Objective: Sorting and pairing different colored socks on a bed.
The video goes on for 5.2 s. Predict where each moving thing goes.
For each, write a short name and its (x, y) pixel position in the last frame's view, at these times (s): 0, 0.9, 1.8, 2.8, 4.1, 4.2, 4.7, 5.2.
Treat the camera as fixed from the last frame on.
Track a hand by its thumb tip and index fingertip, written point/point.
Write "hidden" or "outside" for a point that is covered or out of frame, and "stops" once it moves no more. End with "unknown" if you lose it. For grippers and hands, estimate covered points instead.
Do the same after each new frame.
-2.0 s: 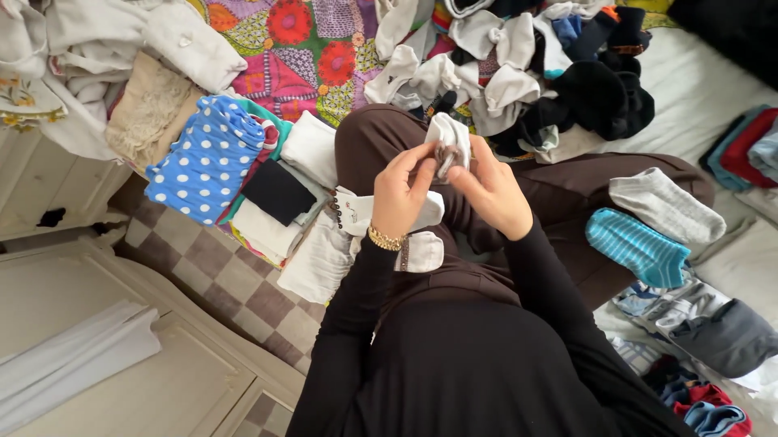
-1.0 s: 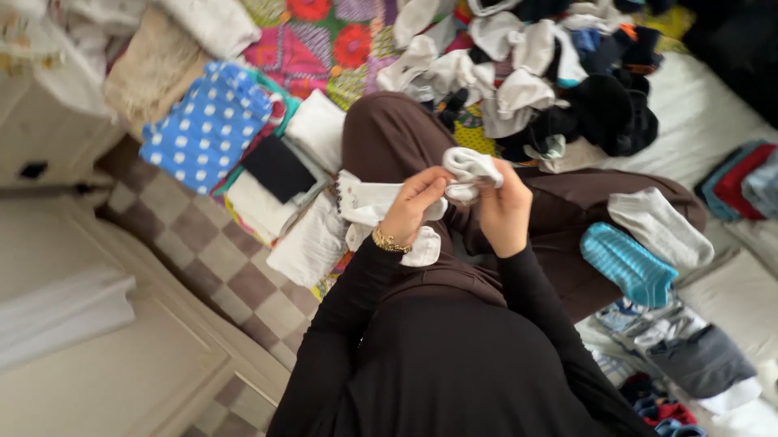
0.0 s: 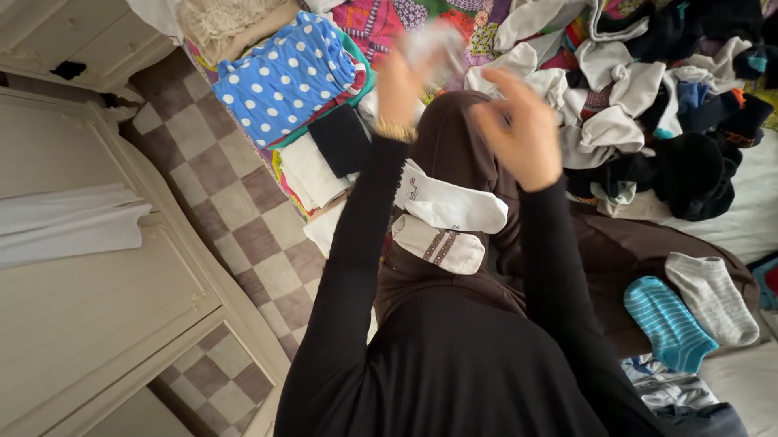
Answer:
white sock bundle with brown pattern: (433, 51) (379, 10) stops
white socks with black frilled cuffs: (452, 203) (441, 179) (565, 215) (539, 229) (499, 123) (431, 50) (391, 26) (391, 26)
cream socks with brown stripes: (438, 245) (438, 245) (438, 245) (438, 245) (438, 245) (438, 245) (446, 228) (544, 215)
left hand: (438, 55)/(427, 51) (425, 177)/(403, 151) (554, 231)/(561, 222) (525, 233)/(531, 232) (502, 143)/(493, 114) (439, 62)/(420, 43) (447, 135)/(411, 130) (517, 218)/(503, 205)
right hand: (471, 113)/(485, 75) (449, 194)/(484, 176) (578, 234)/(582, 208) (555, 244)/(560, 221) (529, 146)/(554, 109) (566, 121)/(593, 94) (462, 240)/(481, 226) (537, 224)/(555, 223)

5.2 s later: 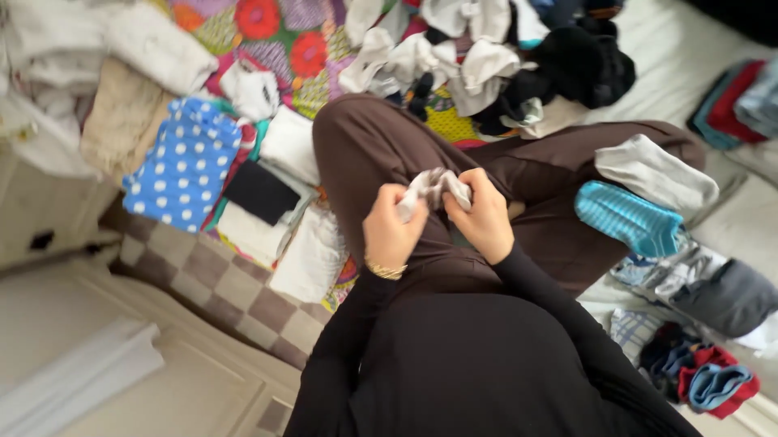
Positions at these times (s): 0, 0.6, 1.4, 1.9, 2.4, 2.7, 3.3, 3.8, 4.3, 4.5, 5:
cream socks with brown stripes: (434, 189) (528, 165) (456, 187) (391, 116) (229, 71) (221, 62) stops
gray sock with teal heel and toe: (528, 24) (528, 24) (528, 24) (528, 24) (522, 9) (553, 16) (382, 156) (348, 151) (349, 143) stops
navy sock with orange heel and toe: hidden hidden hidden outside outside outside outside outside (553, 12) (507, 66) (541, 129)
left hand: (423, 201)/(406, 196) (519, 191)/(503, 164) (433, 173)/(446, 178) (394, 130)/(389, 105) (224, 73)/(196, 71) (288, 46)/(248, 26) (369, 157)/(352, 130) (310, 144)/(302, 142) (428, 126)/(421, 110) (533, 111)/(520, 83) (527, 134)/(534, 127)
right hand: (444, 195)/(459, 185) (523, 182)/(526, 164) (480, 174)/(466, 172) (398, 138)/(380, 116) (509, 22)/outside outside (399, 137)/(398, 124) (431, 76)/(430, 71) (547, 35)/(552, 36) (537, 93)/(544, 87) (540, 132)/(561, 133)

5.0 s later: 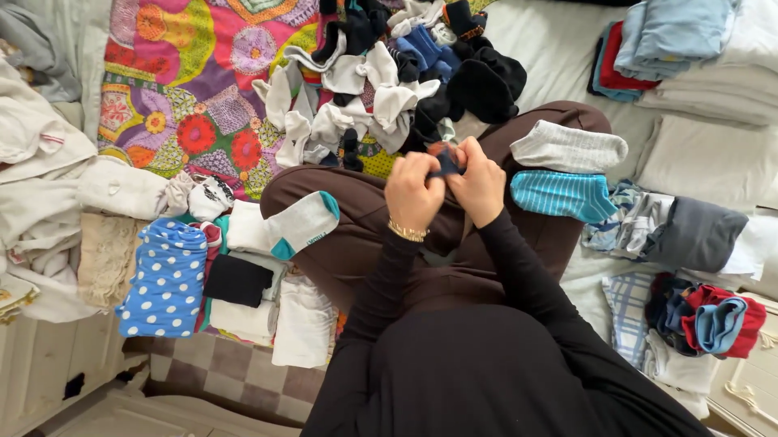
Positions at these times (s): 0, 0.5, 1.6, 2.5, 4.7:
navy sock with orange heel and toe: (445, 163) (432, 161) (387, 229) (309, 259) (324, 249)
left hand: (432, 173)/(433, 167) (412, 150)/(407, 147) (390, 239)/(400, 228) (287, 267)/(280, 266) (255, 261)/(241, 256)
right hand: (448, 163)/(463, 159) (438, 190)/(436, 181) (401, 228)/(398, 216) (307, 150)/(302, 146) unknown

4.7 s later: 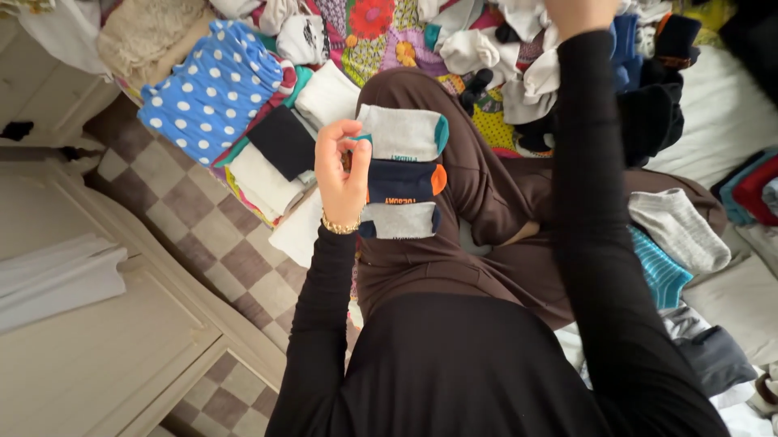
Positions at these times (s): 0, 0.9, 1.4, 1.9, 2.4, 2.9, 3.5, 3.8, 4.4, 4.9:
gray sock with teal heel and toe: (452, 21) (520, 68) (441, 132) (408, 133) (423, 131) stops
navy sock with turquoise heel and toe: hidden hidden hidden hidden hidden hidden (619, 206) (564, 219) (499, 228) (529, 233)
left hand: (366, 143)/(357, 128) (509, 124)/(487, 66) (448, 148)/(426, 97) (383, 143)/(358, 124) (387, 132)/(371, 106) (472, 138)/(468, 113) (567, 209)/(573, 189) (516, 215)/(524, 209) (491, 232)/(478, 233) (510, 232)/(510, 218)

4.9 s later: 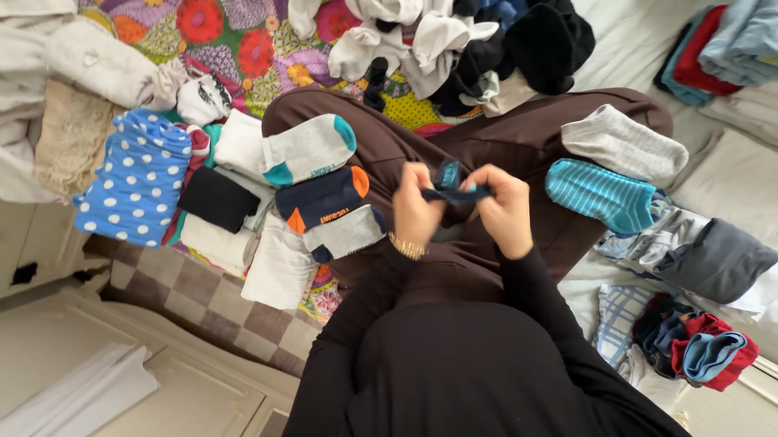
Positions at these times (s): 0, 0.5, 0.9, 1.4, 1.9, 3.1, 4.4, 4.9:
navy sock with turquoise heel and toe: (453, 186) (479, 181) (475, 218) (485, 176) (515, 175) (485, 202) (343, 257) (343, 257)
small gray sock: hidden hidden hidden (430, 77) (430, 77) (430, 77) (421, 57) (424, 107)
left hand: (442, 193)/(431, 181) (461, 192)/(441, 186) (481, 157)/(474, 150) (457, 185)/(471, 143) (464, 173)/(455, 167) (476, 237)/(458, 188) (310, 244)/(293, 238) (365, 206)/(357, 198)
right hand: (480, 192)/(470, 185) (492, 169)/(499, 155) (507, 237)/(469, 216) (489, 194)/(464, 171) (590, 168)/(578, 164) (491, 195)/(509, 185) (440, 35)/(426, 41) (395, 22)/(394, 15)

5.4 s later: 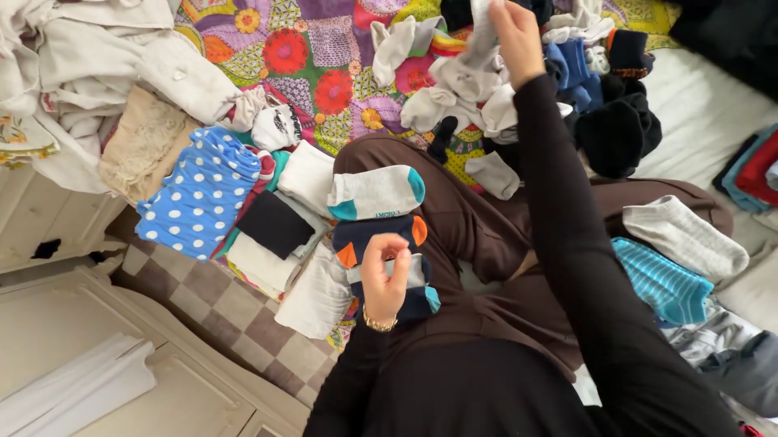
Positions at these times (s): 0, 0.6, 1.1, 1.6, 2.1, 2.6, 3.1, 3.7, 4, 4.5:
light gray ribbed ankle sock: (481, 33) (602, 211) (616, 293) (628, 266) (621, 340) (642, 299) (658, 292) (641, 298) (719, 276) (723, 247)
left hand: (406, 249)/(404, 244) (571, 231)/(571, 220) (607, 318)/(616, 316) (633, 251)/(619, 238) (677, 288)/(660, 296) (653, 296)/(638, 272) (617, 254)/(614, 242) (645, 293)/(659, 257) (689, 263)/(697, 228) (618, 218)/(617, 188)
right hand: (494, 7)/(488, 17) (599, 224)/(630, 211) (631, 281)/(648, 281) (604, 315)/(615, 305) (631, 369)/(619, 355) (663, 317)/(623, 293) (727, 318)/(733, 290) (720, 328)/(752, 310) (749, 298)/(742, 296) (643, 149)/(689, 97)

